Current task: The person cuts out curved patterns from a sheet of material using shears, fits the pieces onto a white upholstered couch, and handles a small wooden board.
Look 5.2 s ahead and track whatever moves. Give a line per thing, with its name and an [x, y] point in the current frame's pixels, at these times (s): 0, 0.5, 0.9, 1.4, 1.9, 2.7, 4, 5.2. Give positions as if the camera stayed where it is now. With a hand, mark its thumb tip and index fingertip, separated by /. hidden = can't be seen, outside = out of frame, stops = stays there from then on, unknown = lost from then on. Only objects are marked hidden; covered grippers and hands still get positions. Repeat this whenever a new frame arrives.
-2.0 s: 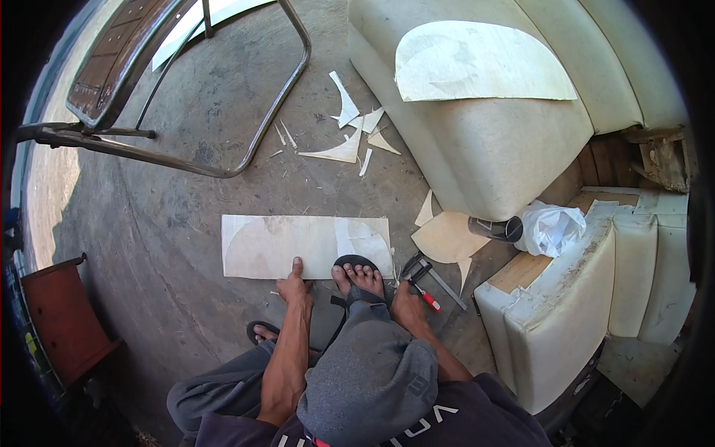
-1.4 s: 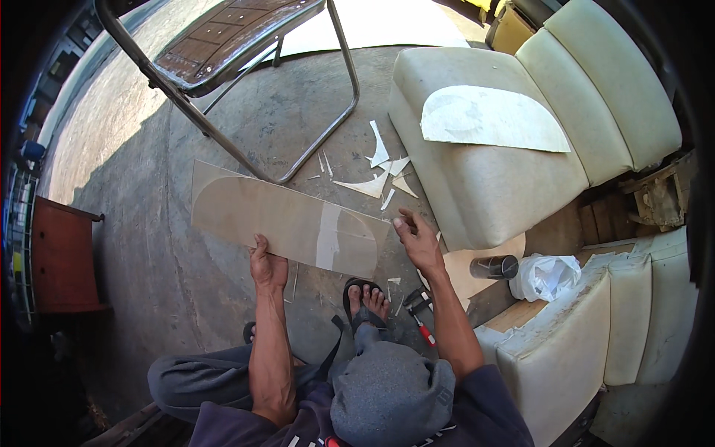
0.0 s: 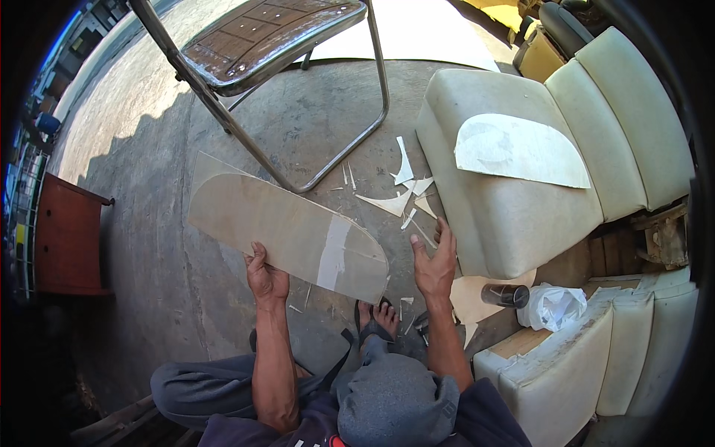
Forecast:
thin plywood board: [287, 229] [283, 231] [294, 231] [285, 227] [287, 225] [284, 229] [342, 236] [308, 285]
rounded white pattern template: [288, 234] [286, 233] [298, 234] [287, 229] [289, 227] [284, 231] [267, 265] [267, 265]
left hand: [257, 242]/[252, 226] [245, 243]/[249, 229] [252, 244]/[257, 232] [245, 243]/[249, 230] [246, 244]/[250, 232] [248, 240]/[249, 224] [324, 199]/[318, 205] [330, 247]/[306, 259]
right hand: [412, 236]/[426, 224] [384, 258]/[375, 253] [390, 251]/[383, 253] [379, 253]/[374, 255] [383, 249]/[374, 253] [389, 243]/[377, 243] [404, 259]/[398, 251] [443, 236]/[437, 235]

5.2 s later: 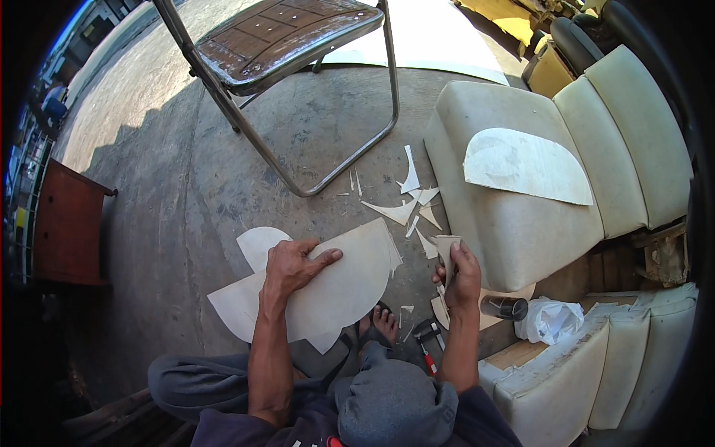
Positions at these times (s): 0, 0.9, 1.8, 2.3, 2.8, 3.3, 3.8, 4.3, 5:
thin plywood board: [314, 288] [315, 296] [316, 300] [279, 258] [312, 246] [317, 244] [314, 246] [313, 245] [308, 250]
utility knife: [452, 310] [452, 310] [447, 307] [446, 306] [440, 290] [387, 276] [373, 272] [378, 277] [389, 288]
pointed plywood offcut: [446, 249] [452, 279] stops
left hand: [339, 252]/[313, 262] [352, 263]/[326, 269] [369, 272]/[336, 273] [347, 268]/[328, 255] [354, 271]/[350, 255] [362, 268]/[358, 253] [362, 267]/[358, 254] [363, 267]/[359, 254] [358, 269]/[351, 256]
right hand: [450, 246]/[444, 246] [397, 270]/[400, 272] [411, 249]/[407, 256] [449, 309]/[457, 300] [440, 305]/[445, 295] [394, 289]/[397, 276] [389, 290]/[390, 279] [393, 297]/[394, 286] [403, 306]/[404, 296]

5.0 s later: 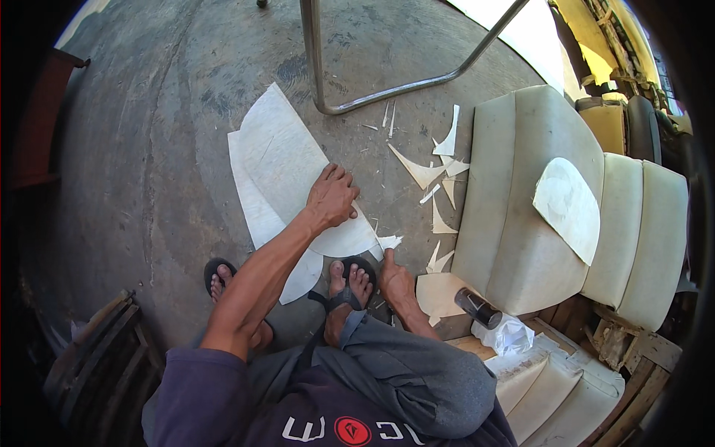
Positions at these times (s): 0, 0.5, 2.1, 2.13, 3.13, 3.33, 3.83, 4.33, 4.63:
thin plywood board: [302, 175] [280, 181] [314, 174] [309, 174] [345, 254] [345, 250] [339, 243] [327, 260] [332, 266]
utility knife: [382, 250] [397, 256] [413, 249] [408, 253] [459, 202] [455, 200] [450, 198] [387, 232] [402, 208]
left hand: [353, 216]/[350, 198] [344, 210]/[338, 195] [285, 144]/[258, 123] [248, 127]/[210, 112] [363, 193]/[358, 173] [364, 188]/[358, 169] [364, 156]/[364, 165] [359, 150]/[366, 171] [370, 161]/[377, 184]
right hand: [386, 269]/[389, 258] [388, 253]/[391, 250] [384, 254]/[380, 257] [383, 258]/[378, 261] [431, 196]/[416, 190] [425, 197]/[413, 192] [419, 202]/[397, 192] [383, 242]/[392, 211] [396, 220]/[410, 191]

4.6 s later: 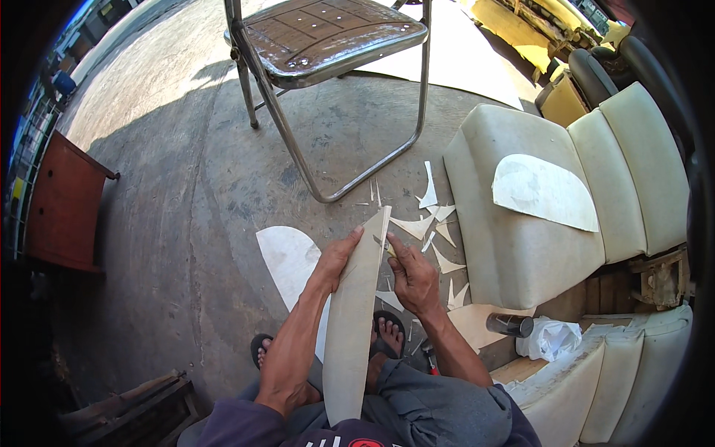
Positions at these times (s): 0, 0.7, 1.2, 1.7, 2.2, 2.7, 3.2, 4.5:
thin plywood board: [353, 315] [364, 312] [345, 299] [324, 226] [301, 241] [265, 283] [261, 298] [256, 304]
utility knife: [390, 250] [440, 198] [424, 215] [411, 193] [393, 203] [357, 254] [337, 273] [332, 277]
left hand: [359, 225]/[373, 243] [403, 239]/[398, 262] [365, 210]/[343, 221] [373, 207]/[343, 217] [355, 224]/[325, 238] [308, 241]/[287, 243] [306, 263]/[284, 249] [306, 265]/[283, 252]
right hand: [390, 262]/[390, 234] [436, 211]/[444, 192] [430, 223]/[429, 211] [418, 205]/[417, 186] [403, 210]/[401, 193] [360, 257]/[363, 257] [347, 285]/[348, 278] [342, 284]/[344, 282]

